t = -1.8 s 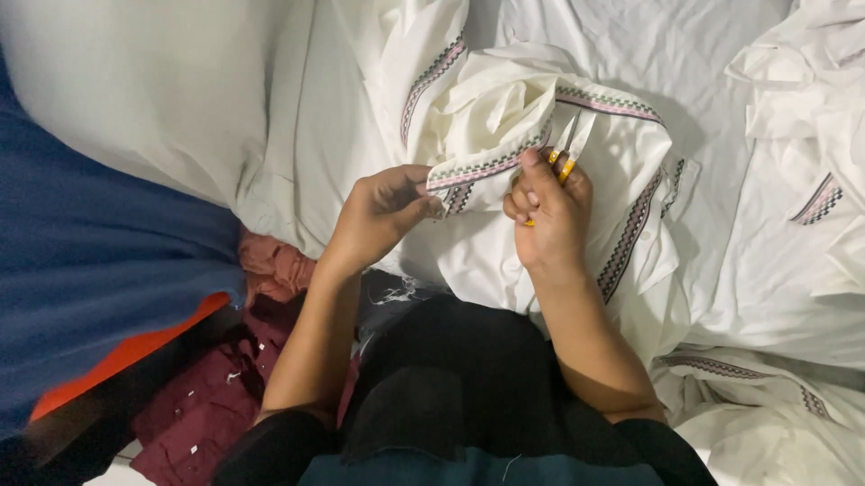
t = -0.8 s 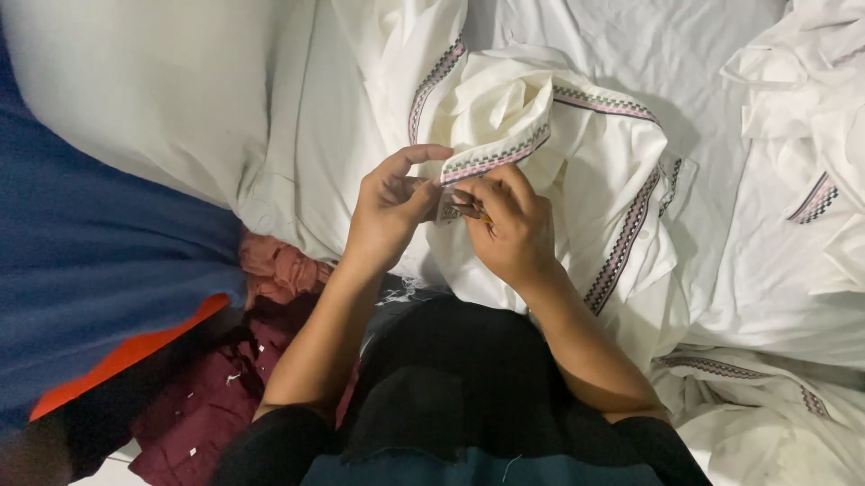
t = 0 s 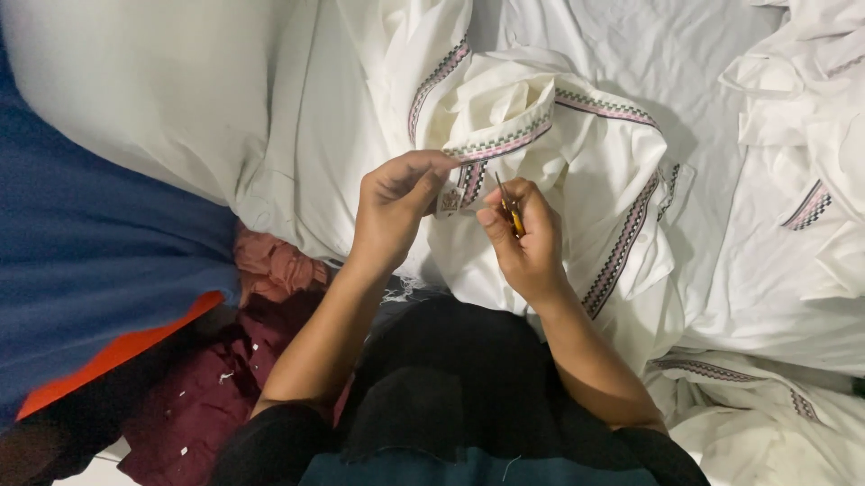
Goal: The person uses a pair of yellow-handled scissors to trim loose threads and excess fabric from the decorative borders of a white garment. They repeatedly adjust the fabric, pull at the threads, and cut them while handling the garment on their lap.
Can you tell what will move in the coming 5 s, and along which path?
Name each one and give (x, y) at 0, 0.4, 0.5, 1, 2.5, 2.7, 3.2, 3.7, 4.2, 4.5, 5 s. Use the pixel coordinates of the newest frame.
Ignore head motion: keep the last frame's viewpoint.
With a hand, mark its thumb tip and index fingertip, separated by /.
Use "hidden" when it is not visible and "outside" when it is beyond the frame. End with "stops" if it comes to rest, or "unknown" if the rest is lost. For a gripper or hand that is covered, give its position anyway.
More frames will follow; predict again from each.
yellow-handled thread scissors: (511, 211) (502, 211) (514, 200) (500, 216) (470, 228) (466, 228) (466, 224) (468, 221) (505, 188) (509, 187) (482, 213)
left hand: (449, 168)/(460, 157) (452, 199)/(470, 166) (453, 204)/(468, 166) (468, 193)/(462, 171) (433, 184)/(433, 180) (432, 184)/(433, 183) (431, 183)/(433, 184) (430, 183)/(432, 187) (375, 202)/(376, 231) (433, 217)/(422, 200) (419, 204)/(421, 210)
right hand: (483, 209)/(489, 204) (473, 190)/(478, 189) (486, 186)/(486, 190) (515, 209)/(476, 201) (477, 214)/(452, 222) (473, 214)/(449, 225) (473, 203)/(460, 220) (474, 206)/(456, 217) (505, 193)/(489, 181) (512, 196)/(495, 182) (481, 217)/(468, 211)

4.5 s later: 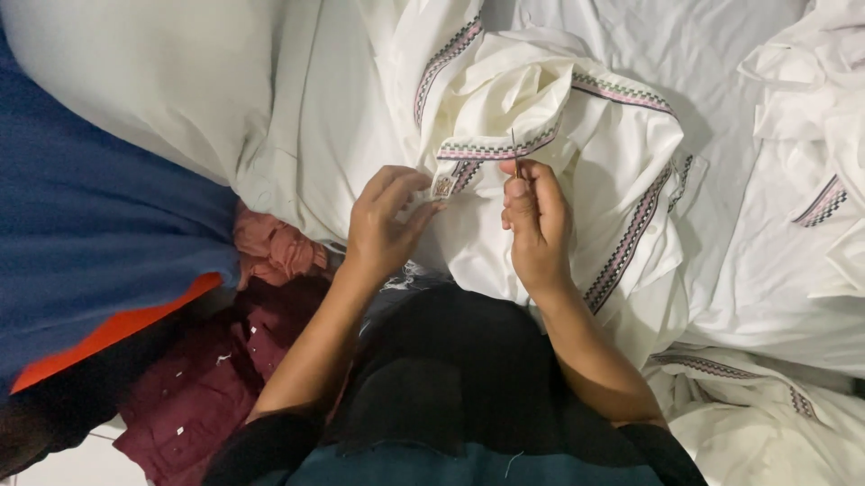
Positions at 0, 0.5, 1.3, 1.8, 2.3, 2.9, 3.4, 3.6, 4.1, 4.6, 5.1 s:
yellow-handled thread scissors: (519, 173) (490, 199) (480, 208) (533, 219) (569, 205) (551, 190) (581, 206) (560, 209) (602, 173) (670, 107) (614, 194)
left hand: (439, 201)/(428, 183) (425, 188)/(428, 193) (432, 189)/(428, 195) (384, 191)/(385, 155) (449, 200)/(463, 190) (444, 205)/(460, 219) (435, 189)/(454, 227) (465, 184)/(481, 185) (441, 189)/(446, 160) (396, 82)/(415, 47) (318, 75)/(350, 57)
right hand: (522, 182)/(504, 167) (489, 203)/(475, 197) (450, 203)/(464, 194) (517, 202)/(509, 219) (549, 189)/(581, 160) (516, 187)/(534, 152) (541, 201)/(552, 173) (523, 211)/(538, 179) (556, 166)/(588, 159) (698, 64)/(699, 75) (641, 155)/(635, 153)

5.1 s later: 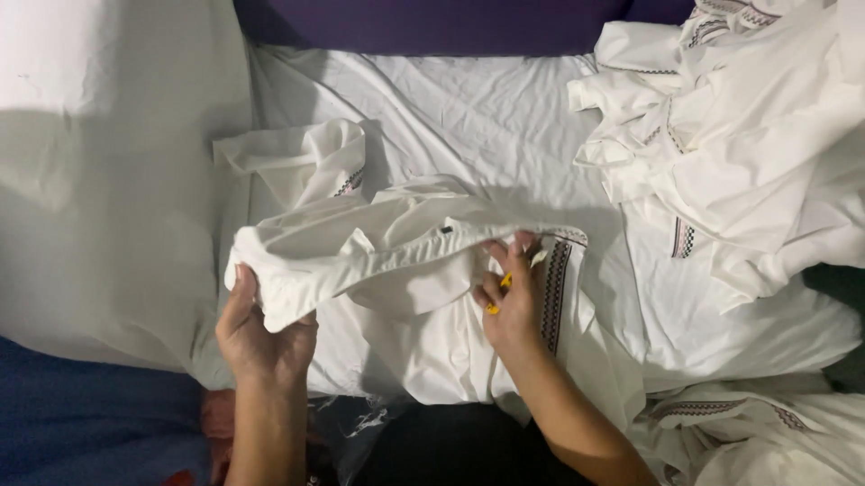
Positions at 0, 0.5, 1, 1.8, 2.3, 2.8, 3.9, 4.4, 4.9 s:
yellow-handled thread scissors: (510, 278) (618, 95) (528, 230) (502, 222) (528, 234) (577, 182) (544, 266) (540, 255) (536, 244)
white garment with patterned borders: (446, 277) (450, 246) (450, 271) (447, 271) (456, 271) (448, 261) (440, 251) (455, 248) (452, 247)
left hand: (235, 263)/(261, 241) (220, 232)/(245, 195) (253, 260)/(261, 233) (355, 267)/(313, 224) (416, 221)/(422, 197) (293, 180)/(302, 174) (267, 286)/(261, 257) (378, 307)/(373, 259) (335, 303)/(302, 270)
right hand: (515, 244)/(513, 243) (609, 48)/(609, 73) (515, 203)/(526, 212) (475, 222)/(482, 208) (505, 238)/(530, 209) (543, 191)/(549, 180) (547, 241)/(531, 252) (507, 274)/(498, 277) (490, 237)/(516, 220)

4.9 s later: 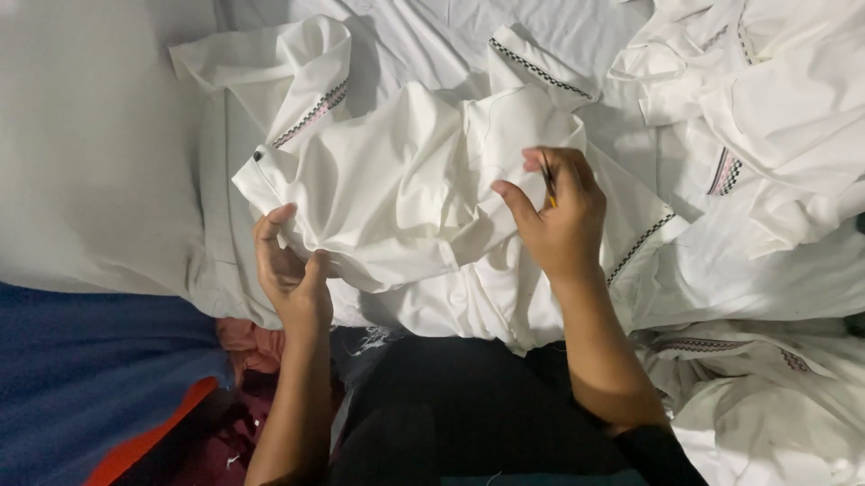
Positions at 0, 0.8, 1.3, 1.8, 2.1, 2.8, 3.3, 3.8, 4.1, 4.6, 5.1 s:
yellow-handled thread scissors: (550, 189) (790, 375) (590, 258) (458, 233) (462, 233) (444, 238) (646, 327) (533, 268) (516, 231) (504, 214) (490, 196)
white garment with patterned borders: (453, 189) (449, 192) (466, 188) (465, 188) (457, 189) (448, 195) (444, 196) (455, 198) (452, 211) (480, 211) (464, 200)
left hand: (324, 248)/(287, 213) (284, 243)/(269, 205) (433, 200)/(432, 194) (363, 247)/(368, 248) (360, 316)/(346, 317) (381, 278)/(382, 279) (331, 316)/(319, 312) (345, 220)/(338, 225) (301, 231)/(306, 231) (371, 390)/(388, 169) (412, 250)/(368, 100)
right hand: (497, 179)/(529, 160) (740, 354)/(739, 343) (558, 236)/(560, 230) (446, 231)/(445, 220) (450, 225)/(453, 224) (429, 231)/(438, 219) (625, 330)/(622, 331) (495, 268)/(510, 235) (501, 212)/(501, 215) (659, 59)/(676, 55) (486, 202)/(470, 177)

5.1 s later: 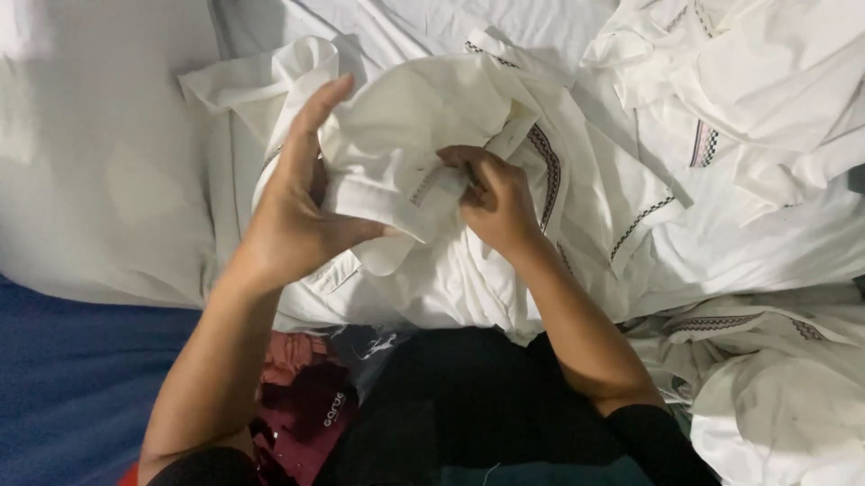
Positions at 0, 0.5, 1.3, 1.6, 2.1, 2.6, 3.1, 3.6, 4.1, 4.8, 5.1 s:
yellow-handled thread scissors: (472, 178) (508, 123) (534, 50) (521, 43) (502, 34) (499, 73) (499, 95) (499, 116) (499, 135) hidden hidden
white garment with patterned borders: (446, 182) (433, 181) (443, 179) (435, 139) (433, 172) (425, 180) (415, 192) (410, 199) (413, 198) (423, 205) (429, 206)
left hand: (392, 220)/(339, 82) (358, 149)/(377, 116) (412, 197)/(401, 103) (307, 90)/(295, 114) (390, 178)/(372, 118) (384, 191)/(381, 115) (376, 184)/(371, 122) (365, 163)/(378, 128) (395, 203)/(403, 172) (416, 228)/(403, 173) (415, 206)/(401, 157)
right hand: (469, 185)/(450, 161) (462, 178)/(478, 102) (499, 115)/(496, 79) (481, 7)/outside (485, 134)/(476, 81) (473, 157)/(471, 103) (459, 175)/(462, 120) (449, 193)/(449, 154) (465, 191)/(464, 156) (458, 202)/(459, 166) (466, 219)/(466, 183)

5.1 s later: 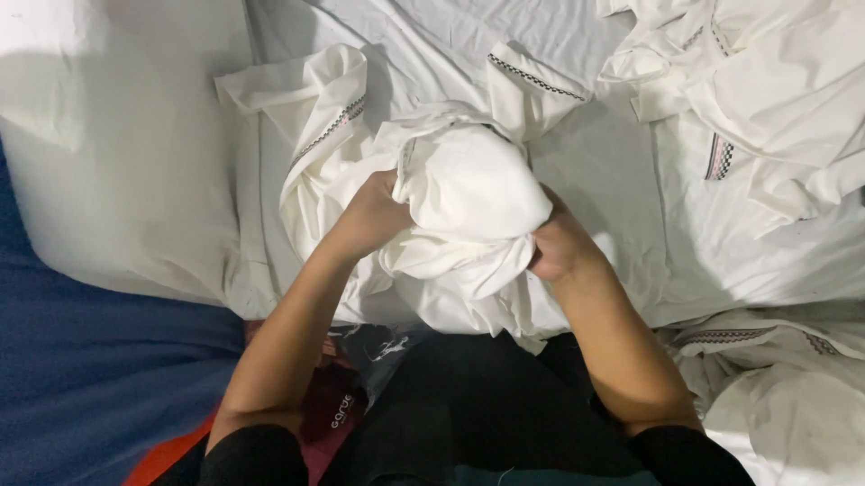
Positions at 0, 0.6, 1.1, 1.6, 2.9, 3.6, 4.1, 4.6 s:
yellow-handled thread scissors: hidden hidden hidden hidden (526, 165) (551, 216) (568, 245) (551, 219)
white garment with patterned borders: (449, 209) (453, 211) (452, 216) (452, 218) (447, 216) (450, 209) (465, 211) (466, 214)
left hand: (441, 206)/(427, 160) (432, 200)/(423, 165) (442, 210)/(435, 182) (470, 236)/(455, 205) (414, 222)/(444, 194) (420, 195)/(439, 188) (463, 227)/(461, 185) (466, 215)/(466, 178)

